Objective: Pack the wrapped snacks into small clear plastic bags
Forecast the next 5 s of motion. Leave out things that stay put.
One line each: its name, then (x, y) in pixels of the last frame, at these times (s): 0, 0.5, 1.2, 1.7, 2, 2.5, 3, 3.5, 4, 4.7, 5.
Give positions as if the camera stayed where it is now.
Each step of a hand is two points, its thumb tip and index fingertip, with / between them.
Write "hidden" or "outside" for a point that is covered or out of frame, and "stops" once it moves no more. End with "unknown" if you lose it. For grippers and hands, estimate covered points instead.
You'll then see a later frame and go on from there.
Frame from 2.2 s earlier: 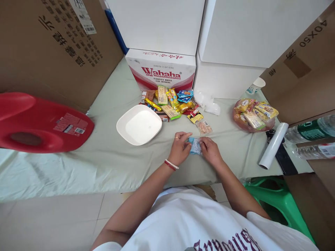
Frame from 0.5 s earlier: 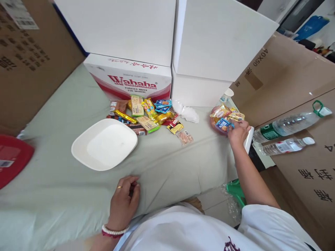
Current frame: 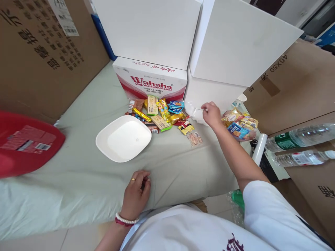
clear plastic bag: (195, 112) (191, 113) (178, 164) (173, 167) (178, 171) (183, 169) (186, 169) (185, 169) (181, 161) (179, 164) (177, 172)
left hand: (148, 178)/(151, 175) (148, 178)/(152, 177) (169, 167)/(169, 169) (174, 169)/(173, 170) (168, 165)/(170, 169) (157, 184)/(155, 186) (187, 165)/(183, 170) (175, 168)/(175, 172) (163, 180)/(160, 177) (160, 165)/(159, 165) (164, 170)/(163, 170)
right hand: (205, 111)/(201, 109) (195, 113)/(193, 113) (187, 164)/(187, 163) (175, 173)/(175, 168) (179, 165)/(180, 167) (209, 155)/(208, 153) (197, 167)/(192, 166) (215, 157)/(204, 165) (192, 164)/(190, 165) (204, 174)/(203, 176) (189, 174)/(188, 167)

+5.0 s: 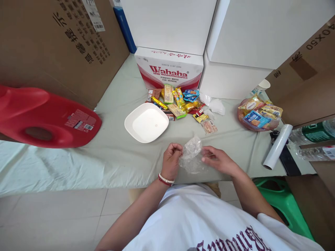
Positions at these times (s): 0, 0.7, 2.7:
clear plastic bag: (192, 155) (187, 152) (196, 145)
left hand: (181, 151)/(180, 151) (165, 144)/(164, 150) (173, 135)/(172, 129)
right hand: (204, 156)/(202, 151) (212, 154)/(210, 155) (228, 168)/(223, 168)

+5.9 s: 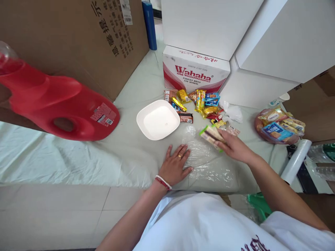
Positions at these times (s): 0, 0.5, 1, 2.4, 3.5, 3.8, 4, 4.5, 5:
clear plastic bag: (209, 160) (209, 160) (209, 160) (209, 160) (208, 144) (203, 142) (204, 142) (212, 150) (212, 151)
green-edged cracker packs: (214, 137) (207, 145) (204, 156) (206, 149) (210, 151) (210, 151) (212, 151) (205, 150) (206, 151)
left hand: (193, 167)/(191, 151) (193, 171)/(191, 150) (193, 171)/(191, 150) (193, 171)/(190, 150) (186, 139)/(183, 138) (192, 151)/(197, 146) (202, 154)/(210, 149) (194, 154)/(201, 153) (193, 149)/(191, 153)
right hand: (215, 141)/(212, 130) (216, 152)/(209, 144) (206, 158)/(203, 146) (209, 157)/(205, 145) (225, 138)/(222, 139) (207, 135)/(203, 126) (207, 133)/(204, 131) (213, 156)/(202, 153) (212, 161)/(203, 155)

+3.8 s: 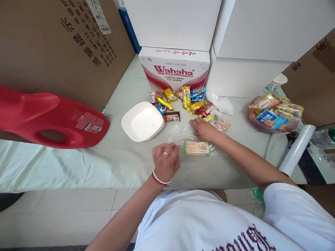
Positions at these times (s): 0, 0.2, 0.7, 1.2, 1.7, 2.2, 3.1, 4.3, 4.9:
clear plastic bag: (192, 139) (193, 139) (199, 146) (198, 148) (201, 145) (192, 143) (210, 147) hidden (284, 96)
green-edged cracker packs: (197, 148) (199, 148) (192, 148) (191, 148) (197, 145) (191, 143) (211, 147) hidden (285, 96)
left hand: (175, 150)/(180, 144) (189, 152)/(198, 146) (181, 153)/(188, 151) (179, 148)/(177, 151) (195, 151)/(197, 142) (194, 153)/(197, 146) (217, 163)/(218, 158) (172, 159)/(172, 157) (171, 158)/(173, 158)
right hand: (195, 132)/(191, 123) (195, 130)/(193, 128) (201, 153)/(190, 151) (198, 158)/(189, 152) (210, 143)/(208, 139) (199, 139)/(198, 138) (219, 152)/(210, 146) (277, 98)/(277, 101) (288, 81)/(284, 86)

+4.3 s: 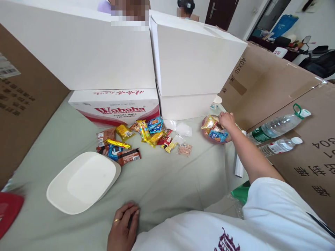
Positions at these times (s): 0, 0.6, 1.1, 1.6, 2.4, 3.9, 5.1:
clear plastic bag: (171, 125) (171, 125) (180, 137) (179, 175) (171, 175) (158, 186) (164, 176)
left hand: (137, 213)/(138, 209) (135, 214)/(139, 211) (130, 217)/(135, 217) (160, 181)/(160, 183) (136, 179)/(140, 190) (131, 207)/(127, 212) (136, 180)/(147, 180)
right hand: (219, 116)/(220, 117) (218, 108)/(218, 109) (179, 138)/(181, 140) (178, 175)/(182, 177) (176, 178)/(181, 180) (174, 175)/(176, 175) (171, 171)/(170, 174)

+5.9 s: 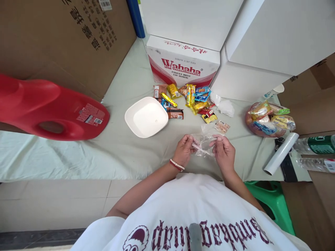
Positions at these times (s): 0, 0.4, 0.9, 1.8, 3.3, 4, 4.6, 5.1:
clear plastic bag: (204, 145) (206, 138) (206, 138) (195, 149) (194, 143) stops
pair of yellow snack bars: (191, 96) (191, 96) (191, 96) (191, 96) (189, 91) (188, 145) (189, 149) (189, 149)
thin yellow snack bar: (169, 100) (169, 100) (169, 100) (169, 100) (169, 100) (169, 100) (168, 98) (190, 146)
left hand: (195, 135)/(193, 142) (187, 132)/(186, 136) (201, 141)/(202, 143) (173, 145)/(167, 131) (183, 166)/(183, 143) (184, 166)/(182, 140) (185, 168)/(183, 140) (185, 157)/(184, 140)
right hand: (218, 138)/(212, 138) (225, 138)/(220, 137) (224, 144)/(219, 140) (219, 138)/(216, 140) (185, 98)/(191, 89) (197, 150)/(192, 140) (170, 102)/(171, 99) (194, 150)/(191, 142)

